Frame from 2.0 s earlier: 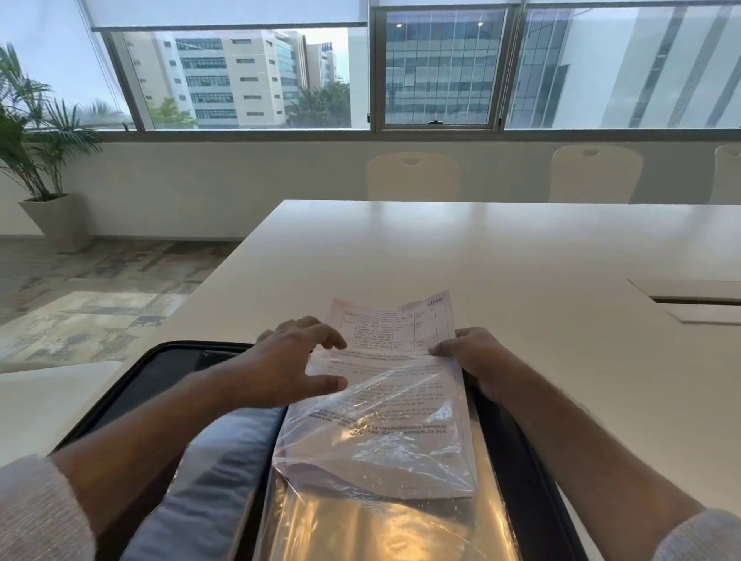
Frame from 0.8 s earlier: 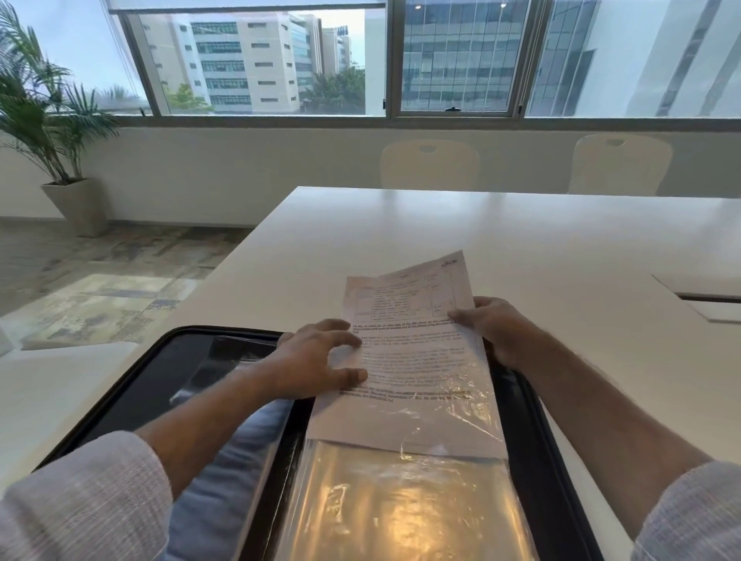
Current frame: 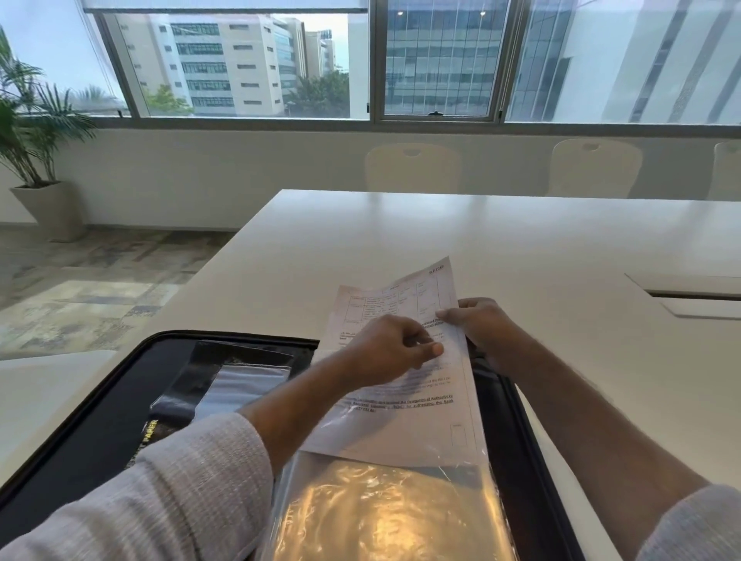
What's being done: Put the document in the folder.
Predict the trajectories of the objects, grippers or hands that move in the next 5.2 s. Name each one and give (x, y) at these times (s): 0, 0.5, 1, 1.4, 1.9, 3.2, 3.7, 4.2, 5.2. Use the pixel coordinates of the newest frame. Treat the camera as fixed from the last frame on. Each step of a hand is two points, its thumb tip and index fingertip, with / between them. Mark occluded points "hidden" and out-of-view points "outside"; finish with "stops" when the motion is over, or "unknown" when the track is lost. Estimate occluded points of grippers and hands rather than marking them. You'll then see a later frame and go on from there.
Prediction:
printed white paper document: (394, 365) (411, 382) (408, 391) (404, 408) (404, 423) (396, 433) (397, 464) (395, 482) (417, 453)
left hand: (442, 347)/(432, 356) (457, 333)/(451, 346) (455, 327)/(452, 342) (459, 333)/(453, 345) (457, 332)/(452, 343) (354, 354)/(343, 355) (348, 349)/(340, 351) (354, 346)/(343, 353) (346, 357)/(330, 347)
right hand: (438, 313)/(436, 322) (460, 329)/(460, 340) (460, 332)/(459, 349) (463, 330)/(461, 344) (465, 338)/(462, 348) (442, 347)/(446, 351) (443, 346)/(445, 352) (445, 338)/(444, 351) (462, 371)/(459, 348)

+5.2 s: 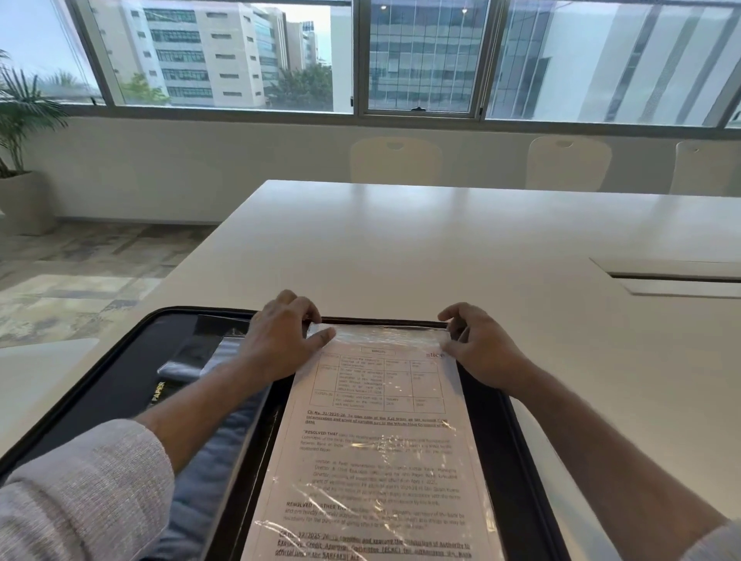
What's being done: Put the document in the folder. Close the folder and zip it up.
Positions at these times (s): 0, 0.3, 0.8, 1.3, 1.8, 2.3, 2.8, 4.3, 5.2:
black zip-up portfolio folder: (266, 442) (266, 442) (266, 442) (266, 442) (266, 442) (266, 442) (276, 447) (431, 399) (429, 428)
left hand: (335, 330)/(320, 321) (316, 422)/(307, 392) (295, 533)/(293, 432) (343, 441)/(320, 370) (346, 427)/(318, 362) (164, 459)/(89, 428) (9, 432)/outside outside/(322, 529) outside
right hand: (441, 340)/(438, 319) (432, 395)/(444, 352) (425, 506)/(463, 400) (437, 421)/(464, 352) (420, 409)/(440, 332) (336, 472)/(356, 384) (327, 492)/(352, 405) (545, 474)/(551, 442) outside

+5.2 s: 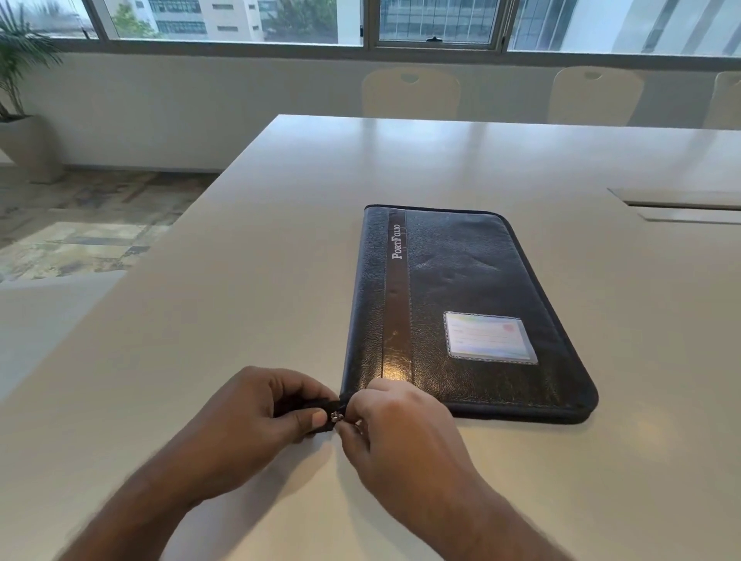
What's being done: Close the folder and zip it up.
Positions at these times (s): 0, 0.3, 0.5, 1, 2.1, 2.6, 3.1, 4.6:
left hand: (322, 418)/(344, 403) (319, 416)/(340, 406) (321, 413)/(341, 409) (319, 414)/(340, 406) (554, 426)/(564, 358) (545, 423)/(554, 349) (547, 300)/(516, 261) (542, 307)/(516, 261)
right hand: (330, 419)/(344, 421) (348, 414)/(369, 433) (365, 411)/(386, 434) (421, 408)/(436, 431) (568, 417)/(586, 448) (605, 415)/(620, 434) (605, 414)/(616, 433) (587, 357)/(589, 367)

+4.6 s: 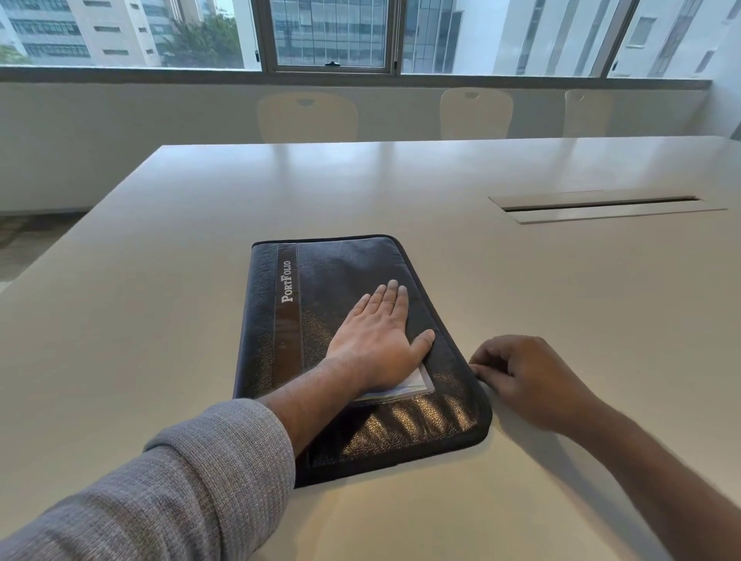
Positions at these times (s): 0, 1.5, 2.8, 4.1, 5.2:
left hand: (429, 327)/(403, 282) (430, 327)/(403, 286) (434, 343)/(457, 336) (439, 345)/(456, 326) (416, 292)/(396, 257)
right hand: (472, 371)/(474, 382) (472, 364)/(470, 375) (473, 363)/(477, 373) (452, 319)/(453, 331) (436, 299)/(438, 306)

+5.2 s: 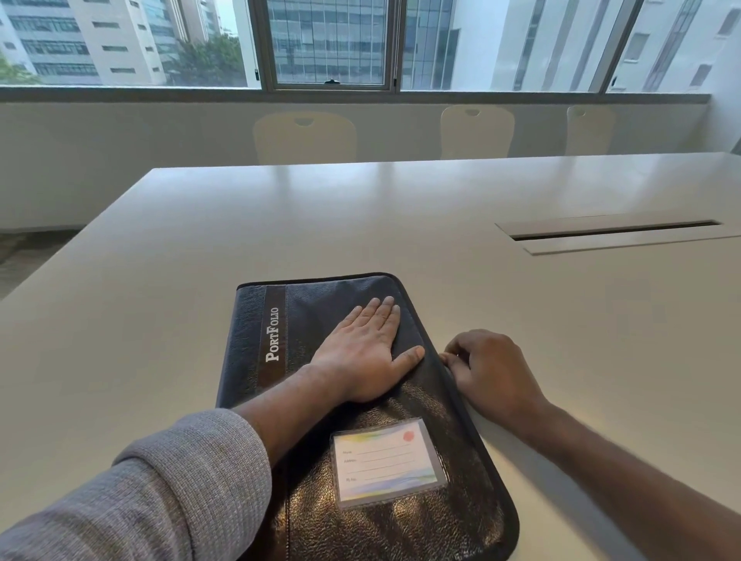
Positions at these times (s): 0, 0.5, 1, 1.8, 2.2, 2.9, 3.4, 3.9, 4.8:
black zip-up portfolio folder: (353, 414) (352, 414) (352, 414) (353, 415) (354, 417) (348, 418) (345, 413) (343, 398) (342, 397)
left hand: (420, 346)/(397, 299) (421, 345)/(397, 299) (420, 346)/(396, 300) (420, 346)/(397, 298) (420, 346)/(396, 299) (422, 346)/(398, 298) (347, 290)/(353, 289) (399, 269)/(383, 279) (380, 262)/(378, 268)
right hand: (443, 353)/(446, 361) (438, 343)/(440, 349) (436, 338)/(438, 344) (424, 312)/(426, 318) (412, 289)/(415, 297) (393, 272)/(395, 276) (345, 315)/(363, 286) (334, 317)/(372, 272) (335, 317)/(372, 272)

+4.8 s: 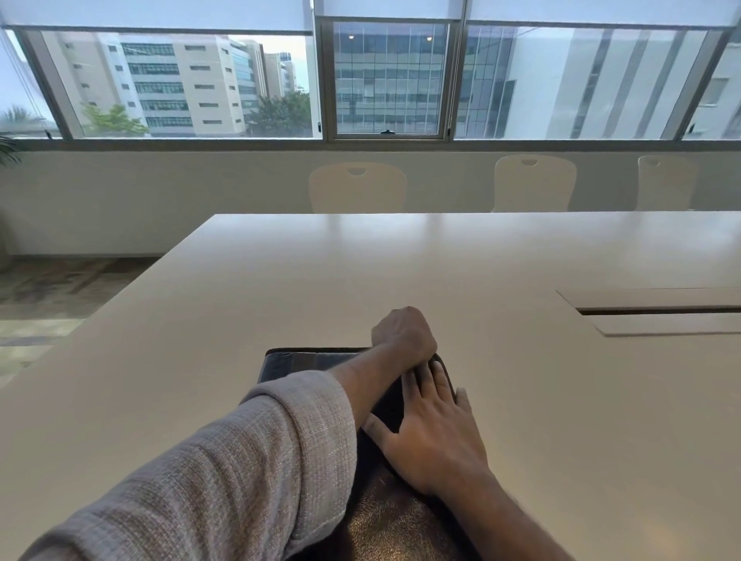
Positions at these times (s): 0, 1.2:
left hand: (421, 336)/(418, 344) (343, 339)/(330, 342)

